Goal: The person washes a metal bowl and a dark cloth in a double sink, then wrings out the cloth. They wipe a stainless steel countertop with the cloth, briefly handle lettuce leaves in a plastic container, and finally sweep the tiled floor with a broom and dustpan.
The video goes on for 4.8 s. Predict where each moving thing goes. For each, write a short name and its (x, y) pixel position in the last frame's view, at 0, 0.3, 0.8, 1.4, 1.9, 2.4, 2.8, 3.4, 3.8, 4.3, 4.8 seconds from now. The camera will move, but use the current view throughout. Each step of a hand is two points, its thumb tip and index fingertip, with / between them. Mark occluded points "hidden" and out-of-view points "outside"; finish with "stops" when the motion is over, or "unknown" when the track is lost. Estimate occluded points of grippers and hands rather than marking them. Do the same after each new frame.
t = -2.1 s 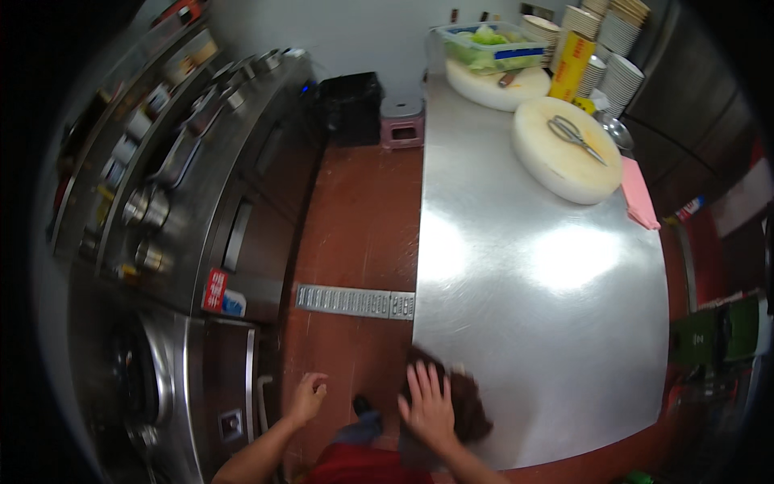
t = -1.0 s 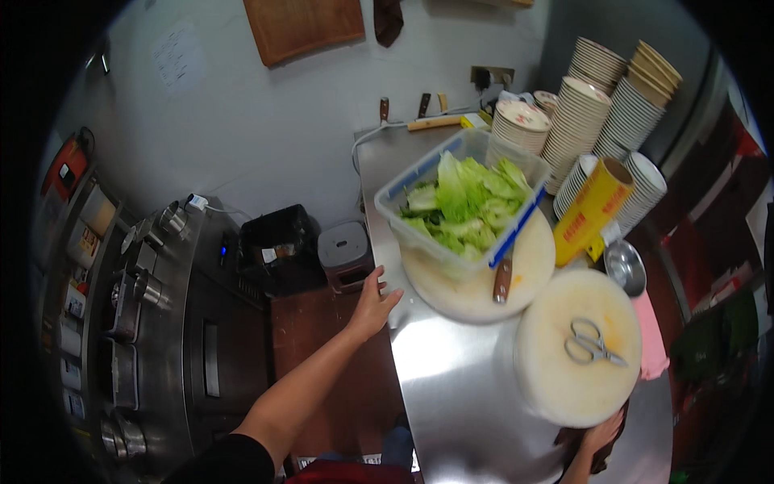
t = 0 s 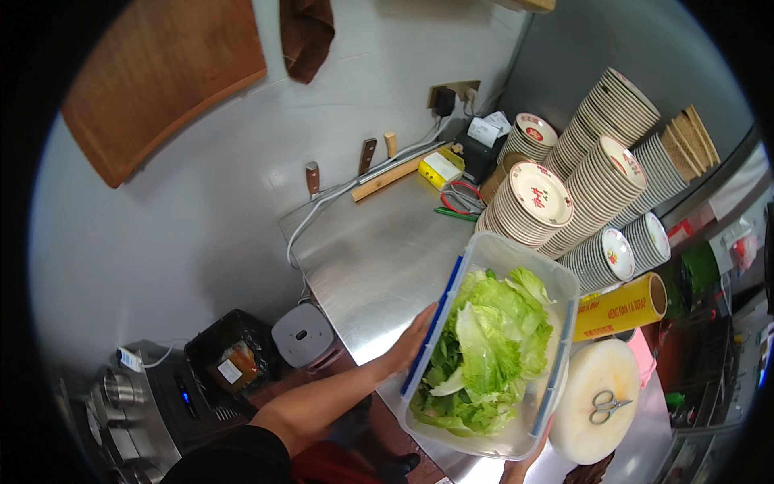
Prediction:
dark brown cloth: (588, 472) (588, 472) (588, 472) (579, 476) (546, 479) (525, 328) (502, 312) (450, 392) outside outside outside
clear plastic lettuce container with blue clips: (489, 348) (434, 328) (368, 238) stops
round white cutting board: (486, 381) (457, 362) (394, 283) stops
knife with wooden handle: (506, 412) (485, 414) (415, 303) (424, 303) stops
left hand: (435, 324)/(439, 306) (369, 296)/(383, 296) (291, 224)/(303, 227) (260, 400)/(264, 398) (307, 432)/(306, 425) (284, 427)/(286, 424) (279, 427)/(280, 426) (301, 425)/(300, 424) (378, 424)/(376, 428) (388, 423)/(371, 415) (398, 435)/(390, 431)
right hand: (538, 421)/(544, 405) (492, 425)/(504, 409) (430, 355)/(454, 337) (590, 474)/(599, 467) (532, 478)/(548, 474) (510, 323)/(530, 308) (480, 313)/(499, 295) (424, 407)/(451, 388) outside/(559, 473) outside outside

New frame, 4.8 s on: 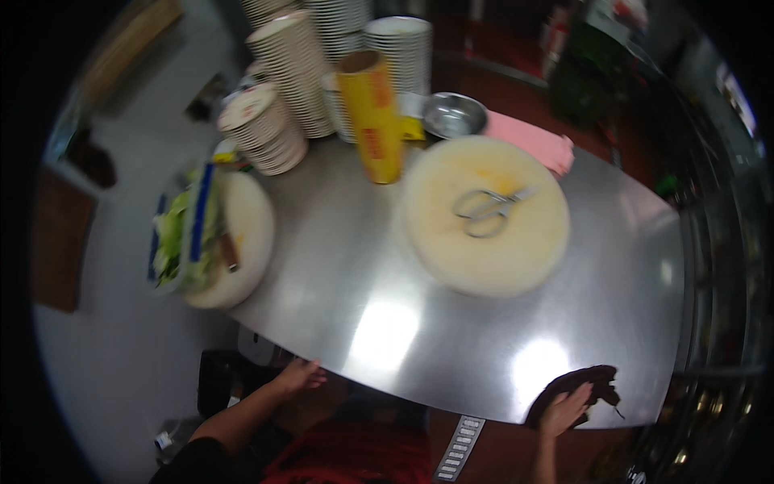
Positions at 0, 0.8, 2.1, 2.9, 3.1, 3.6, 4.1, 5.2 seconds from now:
dark brown cloth: (574, 393) (255, 302) (610, 446) (544, 439) (519, 429) (482, 394) (301, 433) (322, 180)
left hand: (318, 362)/(321, 364) (277, 415)/(280, 414) (428, 423)/(426, 415) (544, 399)/(543, 408) (545, 364)/(543, 362) (548, 462)/(564, 453) (504, 86)/(523, 85) (305, 376)/(307, 374)
right hand: (567, 395)/(588, 385) (273, 331)/(273, 305) (616, 442)/(620, 441) (582, 429)/(588, 406) (568, 408)/(577, 396) (522, 376)/(517, 367) (421, 325)/(398, 289) (344, 161)/(345, 155)

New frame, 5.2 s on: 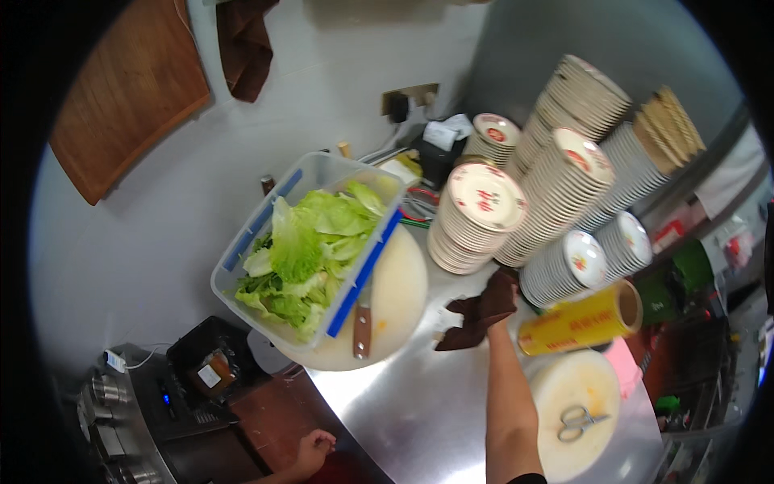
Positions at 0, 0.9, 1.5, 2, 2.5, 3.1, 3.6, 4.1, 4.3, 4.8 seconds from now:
dark brown cloth: (480, 312) (417, 371) outside (383, 458) (320, 402) stops
bunch of green lettuce leaves: (294, 242) (294, 242) (294, 242) (294, 242) (302, 232) (236, 272) (210, 231) (232, 232) (238, 242) (252, 233)
green lettuce leaf: hidden hidden hidden hidden hidden (305, 306) (323, 199) (298, 302) stops
left hand: (328, 441)/(332, 441) (293, 445)/(297, 445) (272, 439)/(295, 438) (354, 419)/(360, 407) (290, 243)/(286, 224) (231, 253)/(239, 243) (203, 213)/(208, 207) (222, 212)/(229, 207) (229, 222)/(236, 216) (242, 211)/(248, 205)
right hand: (491, 287)/(495, 283) (405, 361)/(413, 346) (294, 458)/(294, 444) outside/(480, 477) (321, 233)/(332, 220) (333, 251)/(336, 232) (348, 217)/(346, 204) (318, 226)/(322, 215) (336, 212)/(356, 214) (349, 193)/(352, 191)

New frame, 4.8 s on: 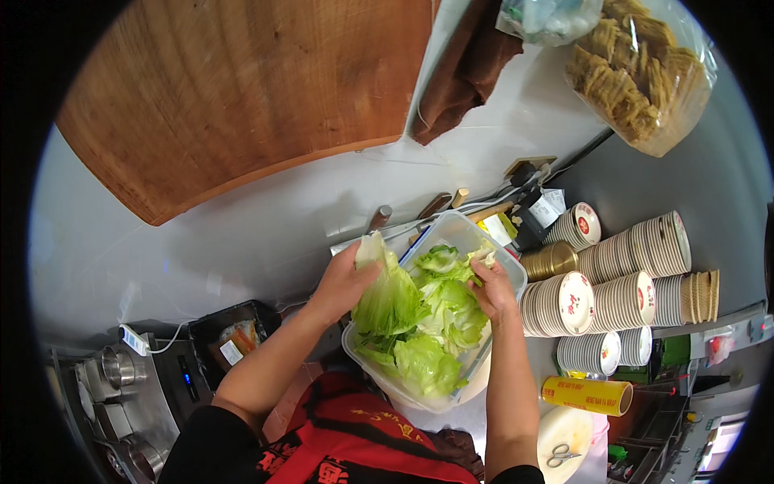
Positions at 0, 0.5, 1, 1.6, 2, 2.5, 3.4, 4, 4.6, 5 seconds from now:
bunch of green lettuce leaves: (386, 290) (389, 249) (440, 271) (396, 242) (418, 229) (463, 287) (449, 269) (430, 227) (467, 278) (451, 239)
left hand: (376, 263)/(378, 252) (379, 223)/(372, 212) (441, 230)/(454, 230) (395, 216)/(396, 208) (415, 211)/(407, 200) (475, 279)/(462, 243) (442, 255)/(445, 236) (427, 222)/(432, 188) (455, 275)/(480, 267) (446, 236)/(456, 215)
right hand: (473, 261)/(472, 256) (505, 253)/(503, 239) (449, 243)/(458, 224) (436, 286)/(430, 270) (487, 255)/(490, 250) (470, 243)/(484, 253) (461, 222)/(449, 233) (475, 269)/(488, 259) (484, 244)/(480, 235) (459, 295)/(455, 272)

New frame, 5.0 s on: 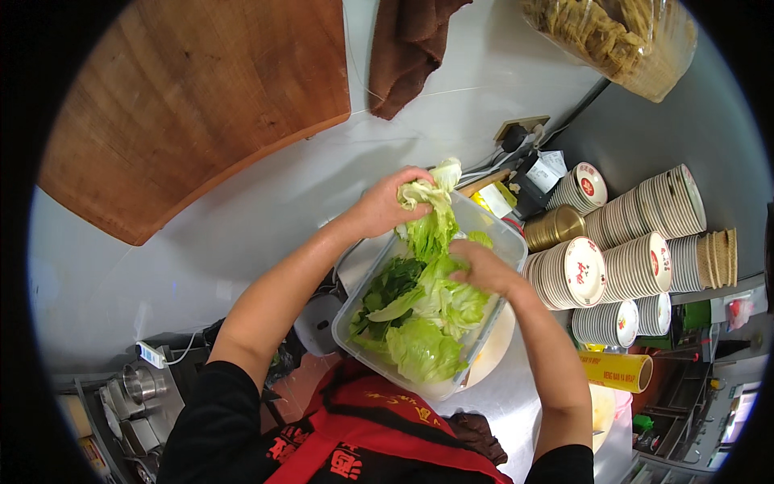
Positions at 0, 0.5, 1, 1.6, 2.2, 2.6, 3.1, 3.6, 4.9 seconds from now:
bunch of green lettuce leaves: (432, 215) (413, 221) (438, 249) (422, 228) (460, 243) (470, 236) (470, 204) (451, 230) (463, 232)
left hand: (425, 213)/(433, 189) (409, 217)/(417, 179) (440, 234)/(453, 204) (426, 217)/(422, 176) (452, 239)/(480, 206) (457, 235)/(488, 208) (448, 194)/(478, 155) (459, 246)/(483, 229) (436, 227)/(436, 211)
right hand: (454, 273)/(447, 249) (491, 256)/(492, 244) (461, 242)/(459, 225) (470, 264)/(471, 242) (483, 297)/(463, 280) (484, 298)/(485, 289) (488, 248)/(498, 251) (478, 273)/(486, 272) (509, 253)/(513, 252)

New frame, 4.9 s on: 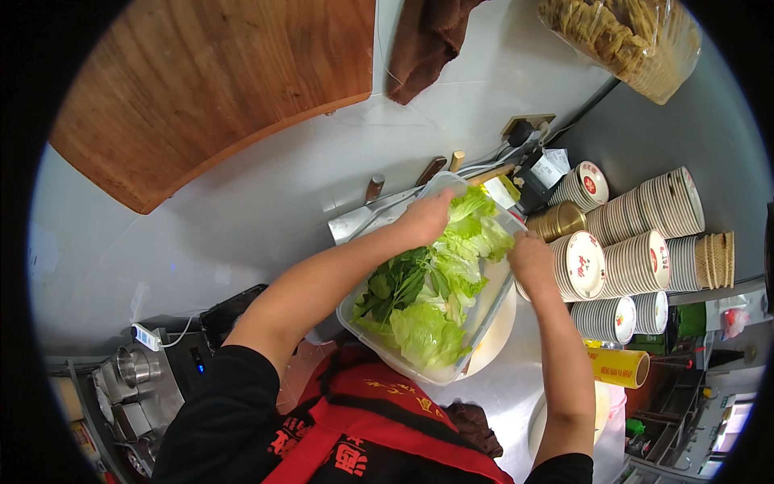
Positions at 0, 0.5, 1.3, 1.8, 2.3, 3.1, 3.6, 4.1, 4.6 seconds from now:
green lettuce leaf: (427, 334) (427, 334) (427, 334) (427, 334) (427, 334) (504, 255) (509, 268) (523, 243) (474, 248)
left hand: (444, 214)/(445, 199) (406, 345)/(403, 334) (445, 293)/(441, 253) (461, 269)/(463, 261) (444, 290)/(440, 269) (396, 343)/(415, 330) (411, 285)/(434, 280) (437, 213)/(451, 192) (419, 281)/(429, 258)
right hand: (513, 244)/(518, 243) (447, 311)/(448, 300) (514, 263)/(499, 264) (495, 275)/(497, 265) (485, 270)/(485, 269) (524, 256)/(524, 259) (533, 263)/(531, 265) (545, 243)/(544, 246) (477, 294)/(482, 277)

